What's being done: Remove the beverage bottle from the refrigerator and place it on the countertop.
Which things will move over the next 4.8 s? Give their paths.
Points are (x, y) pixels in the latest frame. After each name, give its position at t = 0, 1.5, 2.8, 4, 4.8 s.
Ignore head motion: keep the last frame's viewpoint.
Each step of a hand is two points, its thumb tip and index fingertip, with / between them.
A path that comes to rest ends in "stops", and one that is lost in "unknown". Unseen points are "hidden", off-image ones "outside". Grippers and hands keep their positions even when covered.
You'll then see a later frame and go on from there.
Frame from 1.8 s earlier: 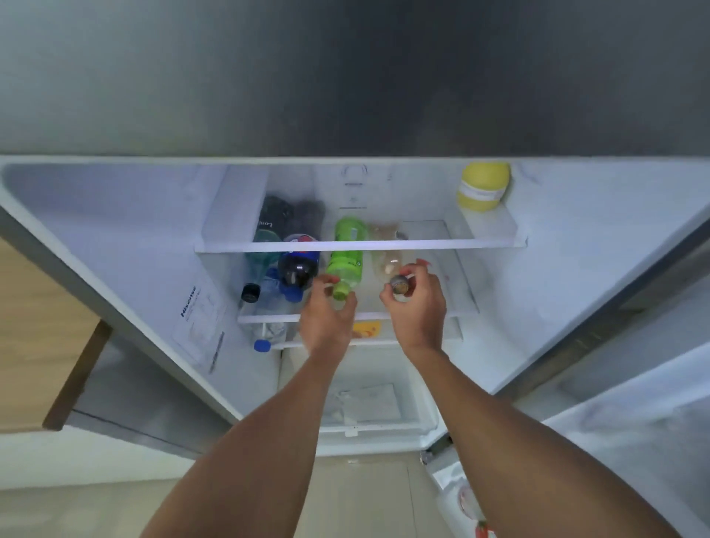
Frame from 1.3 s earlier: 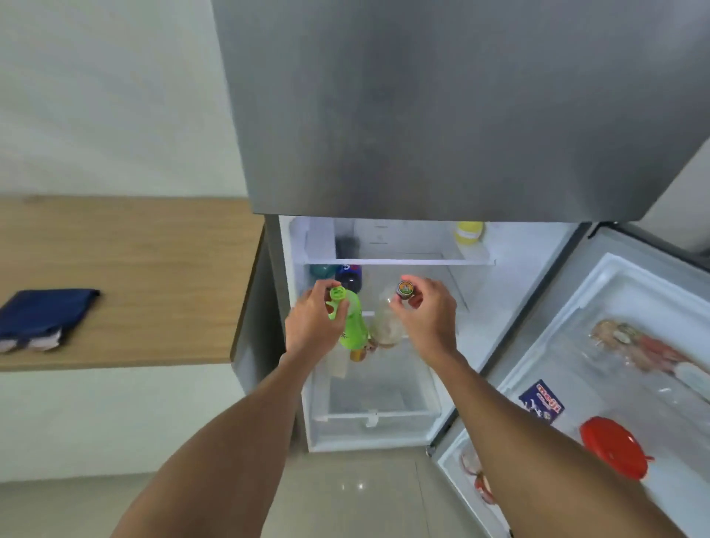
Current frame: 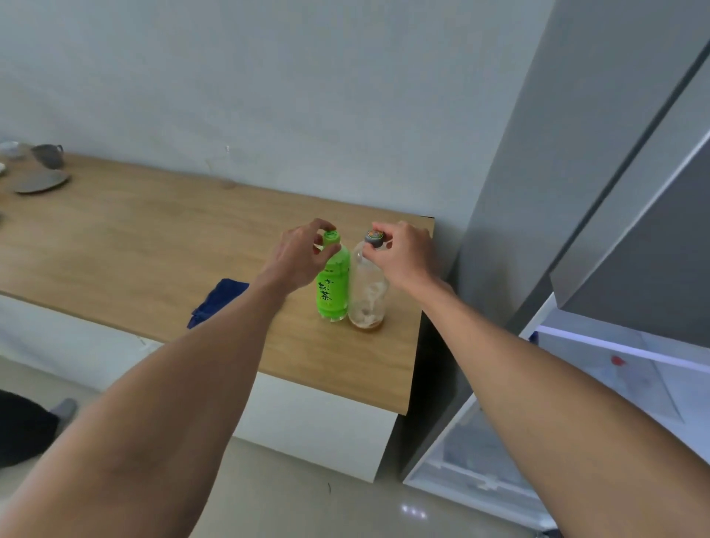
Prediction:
nearly empty clear bottle with gray cap: (368, 285) (372, 259) stops
teal drink bottle with black cap and label: (505, 324) (505, 324) (538, 444) (321, 315) (319, 304)
cola bottle with blue cap: (528, 330) (528, 330) (595, 455) (370, 311) (361, 307)
left hand: (339, 247)/(333, 232) (520, 375)/(507, 356) (560, 408)/(533, 385) (334, 258)/(320, 244) (308, 240)/(296, 220)
right hand: (367, 243)/(372, 230) (541, 374)/(543, 361) (608, 403)/(624, 400) (358, 250)/(380, 256) (353, 248)/(373, 240)

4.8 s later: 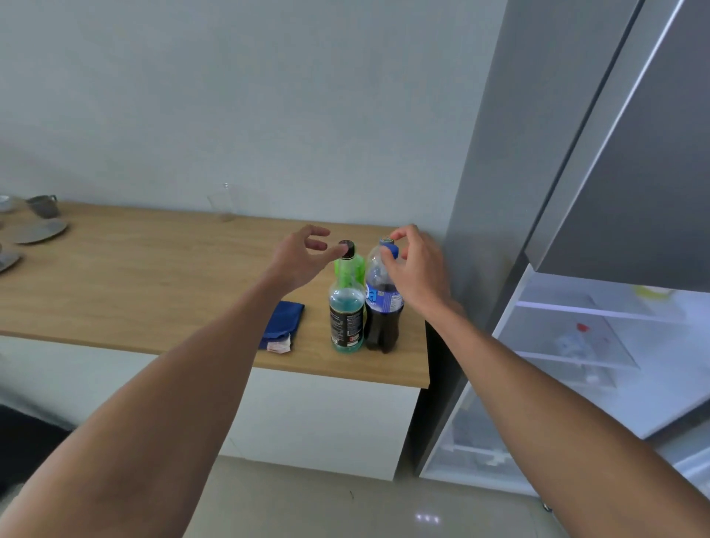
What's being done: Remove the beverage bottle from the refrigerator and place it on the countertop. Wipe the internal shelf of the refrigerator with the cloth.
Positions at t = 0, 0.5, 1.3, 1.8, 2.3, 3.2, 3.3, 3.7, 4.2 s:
dark blue cloth: (281, 324) (281, 324) (264, 328) (268, 354) (461, 403) (566, 339) (557, 340) (594, 344) (590, 323)
left hand: (348, 246)/(331, 234) (244, 331)/(231, 309) (249, 330)/(251, 314) (249, 355)/(247, 338) (447, 405)/(444, 384) (559, 334)/(547, 321) (543, 330)/(528, 320) (532, 335)/(523, 316) (535, 337)/(526, 316)
right hand: (384, 249)/(396, 241) (285, 334)/(292, 324) (276, 325)/(276, 313) (292, 350)/(286, 334) (500, 408)/(489, 384) (591, 339)/(590, 327) (585, 343)/(589, 330) (588, 351)/(596, 341) (587, 330)/(588, 326)

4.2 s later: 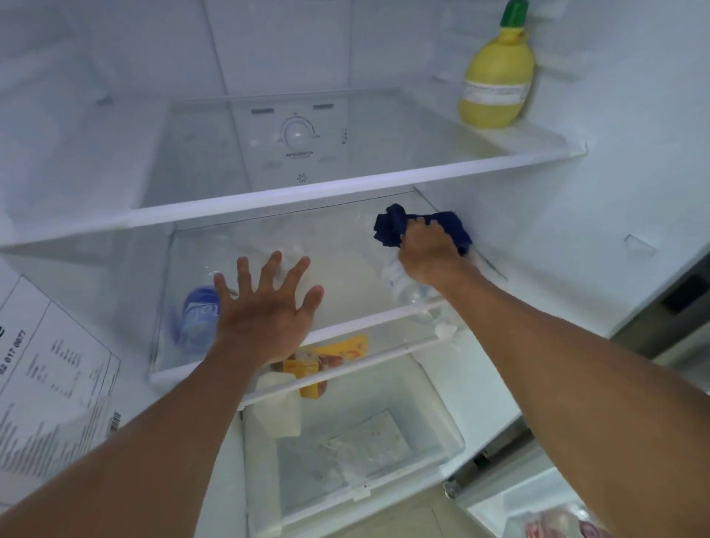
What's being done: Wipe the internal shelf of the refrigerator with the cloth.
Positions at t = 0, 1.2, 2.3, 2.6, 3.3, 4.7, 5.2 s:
dark blue cloth: (422, 230) (394, 208) (381, 204) (388, 201) (408, 221) (349, 256) (337, 235)
left hand: (317, 292)/(305, 254) (316, 289)/(303, 253) (317, 289)/(302, 253) (317, 288)/(303, 252) (318, 287)/(303, 253) (277, 281)/(265, 248) (269, 278)/(255, 247)
right hand: (415, 244)/(418, 236) (385, 220)/(384, 212) (356, 213)/(361, 194) (366, 211)/(369, 198) (382, 228)/(383, 213) (332, 266)/(322, 240) (316, 243)/(311, 225)

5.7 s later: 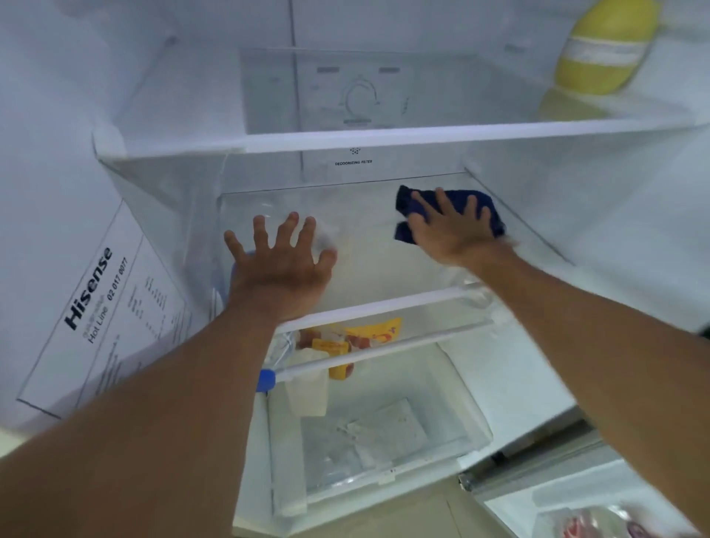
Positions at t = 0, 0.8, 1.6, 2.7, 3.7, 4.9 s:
dark blue cloth: (447, 214) (509, 252) (432, 203) (391, 243) hidden outside
left hand: (327, 246)/(308, 215) (336, 247)/(311, 213) (332, 247)/(309, 215) (373, 225)/(352, 239) unknown
right hand: (416, 215)/(419, 195) (491, 254)/(477, 235) (394, 201)/(399, 179) (419, 225)/(430, 228) unknown

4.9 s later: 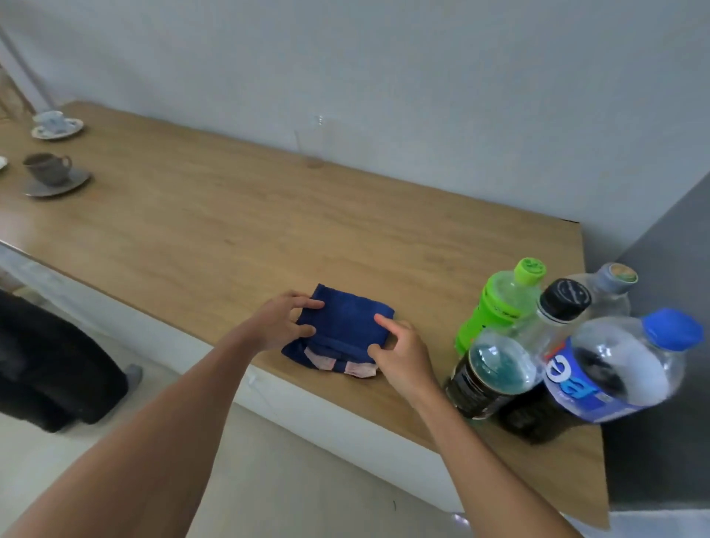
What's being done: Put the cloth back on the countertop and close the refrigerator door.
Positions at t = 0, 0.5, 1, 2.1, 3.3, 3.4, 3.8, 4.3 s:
left hand: (313, 329)/(321, 305) (308, 358)/(303, 319) outside/(489, 489) unknown
right hand: (373, 349)/(376, 317) (362, 368)/(382, 331) outside unknown

